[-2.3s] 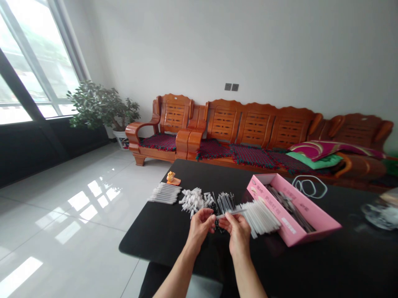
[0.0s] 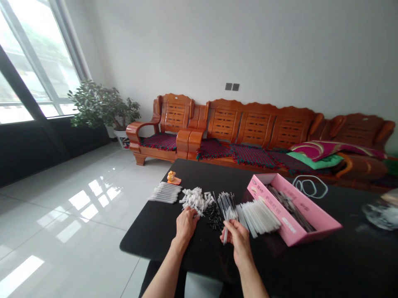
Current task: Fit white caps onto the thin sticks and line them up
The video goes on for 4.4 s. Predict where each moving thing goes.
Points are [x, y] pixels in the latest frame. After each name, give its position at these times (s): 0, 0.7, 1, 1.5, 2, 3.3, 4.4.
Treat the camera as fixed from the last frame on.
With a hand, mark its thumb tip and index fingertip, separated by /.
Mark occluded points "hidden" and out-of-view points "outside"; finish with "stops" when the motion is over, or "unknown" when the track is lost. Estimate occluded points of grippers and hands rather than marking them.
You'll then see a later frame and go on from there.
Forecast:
translucent pen barrel: [227, 226] [208, 218] [207, 220] [207, 220] [207, 219] [155, 203] [159, 202]
left hand: [197, 217]/[198, 217] [198, 204]/[198, 203] [199, 204]/[199, 204] [201, 204]/[201, 211] unknown
right hand: [225, 219]/[225, 225] [212, 224]/[208, 228] [211, 225]/[207, 231] [210, 223]/[207, 232] [211, 220]/[207, 228] [233, 225]/[229, 227] [238, 219]/[237, 226]

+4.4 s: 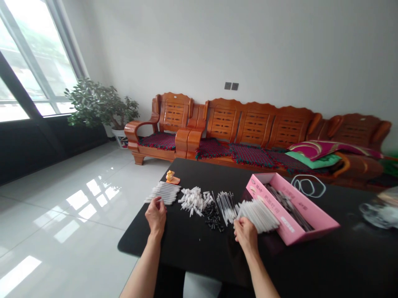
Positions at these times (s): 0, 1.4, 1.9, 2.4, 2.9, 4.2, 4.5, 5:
translucent pen barrel: [239, 214] [240, 216] [238, 216] [232, 204] [230, 200] [235, 202] [234, 203] [228, 202]
thin ink refill: hidden [217, 199] [206, 211] [206, 224] [208, 223] hidden hidden hidden
small black pen tip: hidden hidden hidden hidden hidden hidden [209, 223] [210, 207]
left hand: [164, 201]/[163, 198] [215, 188]/[215, 188] [208, 194]/[206, 199] [214, 214]/[211, 213] [217, 214]/[213, 213] [205, 216]/[207, 216] [207, 225]/[209, 223] [210, 207]/[210, 206]
right hand: [237, 219]/[237, 225] [236, 222]/[235, 227] [233, 222]/[234, 225] [226, 206]/[227, 208] [224, 203]/[225, 206] [231, 203]/[232, 203] [231, 203]/[231, 203] [222, 203]/[222, 205]

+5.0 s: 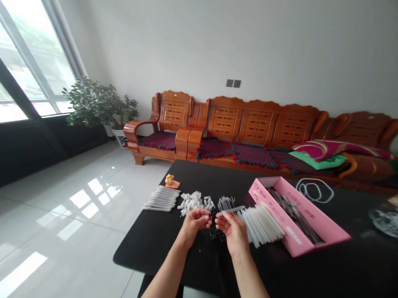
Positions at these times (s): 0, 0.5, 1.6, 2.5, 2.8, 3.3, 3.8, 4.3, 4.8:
small black pen tip: [210, 215] [213, 217] [215, 217] [215, 217] [214, 217] [214, 218] [215, 219] [214, 219] [216, 225]
left hand: [210, 216]/[210, 214] [213, 218]/[212, 217] [215, 216]/[214, 224] [215, 216]/[213, 221] [213, 211]/[214, 221] [213, 214]/[213, 224] [213, 214]/[213, 225] [213, 216]/[212, 226] [204, 214]/[203, 217]

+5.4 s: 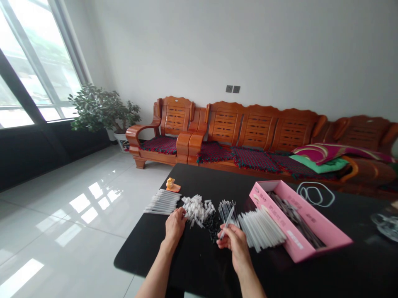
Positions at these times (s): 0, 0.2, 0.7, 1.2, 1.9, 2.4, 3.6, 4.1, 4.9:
translucent pen barrel: [227, 223] [224, 224] [206, 225] [206, 225] [208, 223] [209, 222] [164, 195] [166, 194] [169, 193]
small white cap: [185, 211] [185, 212] [189, 206] [196, 209] [201, 210] [202, 212] hidden hidden hidden
left hand: [185, 218]/[186, 216] [184, 218]/[185, 215] [192, 206]/[192, 205] [199, 209]/[198, 207] [201, 206]/[203, 211] [204, 208]/[204, 213] [165, 189]/[163, 192] unknown
right hand: [223, 225]/[222, 227] [221, 226]/[219, 228] [210, 230]/[206, 238] [210, 229]/[209, 241] [211, 226]/[208, 239] unknown

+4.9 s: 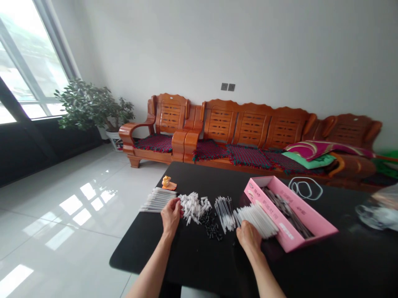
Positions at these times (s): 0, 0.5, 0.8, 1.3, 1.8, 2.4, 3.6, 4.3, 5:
translucent pen barrel: [237, 219] [239, 233] [239, 232] [239, 232] [239, 230] [238, 206] [232, 216] stops
thin ink refill: hidden hidden hidden [219, 210] [215, 200] [211, 218] hidden hidden hidden
left hand: [181, 201]/[181, 200] [201, 213]/[201, 213] [215, 209]/[216, 209] [218, 207]/[215, 206] [214, 201]/[216, 204] [209, 220]/[210, 222] [198, 211]/[200, 209] [207, 233]/[209, 229] [209, 232]/[211, 230]
right hand: [241, 228]/[240, 230] [239, 228]/[242, 237] [239, 227]/[242, 237] [239, 227]/[241, 237] [239, 226]/[240, 234] [232, 207]/[234, 209] [232, 217]/[234, 214] [233, 219]/[235, 217] [229, 219]/[232, 216]

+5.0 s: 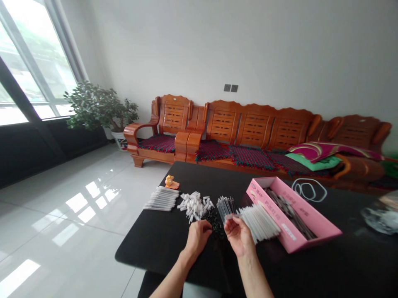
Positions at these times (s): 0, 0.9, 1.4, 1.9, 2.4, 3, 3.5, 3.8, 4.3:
small black pen tip: [211, 230] [212, 217] stops
left hand: [211, 230]/[213, 228] [212, 217]/[212, 215] [212, 216]/[212, 215] [213, 217]/[213, 216] [209, 211]/[212, 217] [216, 217]/[214, 218] [214, 216]/[212, 219] [211, 212]/[212, 222] [212, 214]/[211, 224]
right hand: [231, 218]/[233, 215] [223, 217]/[226, 215] stops

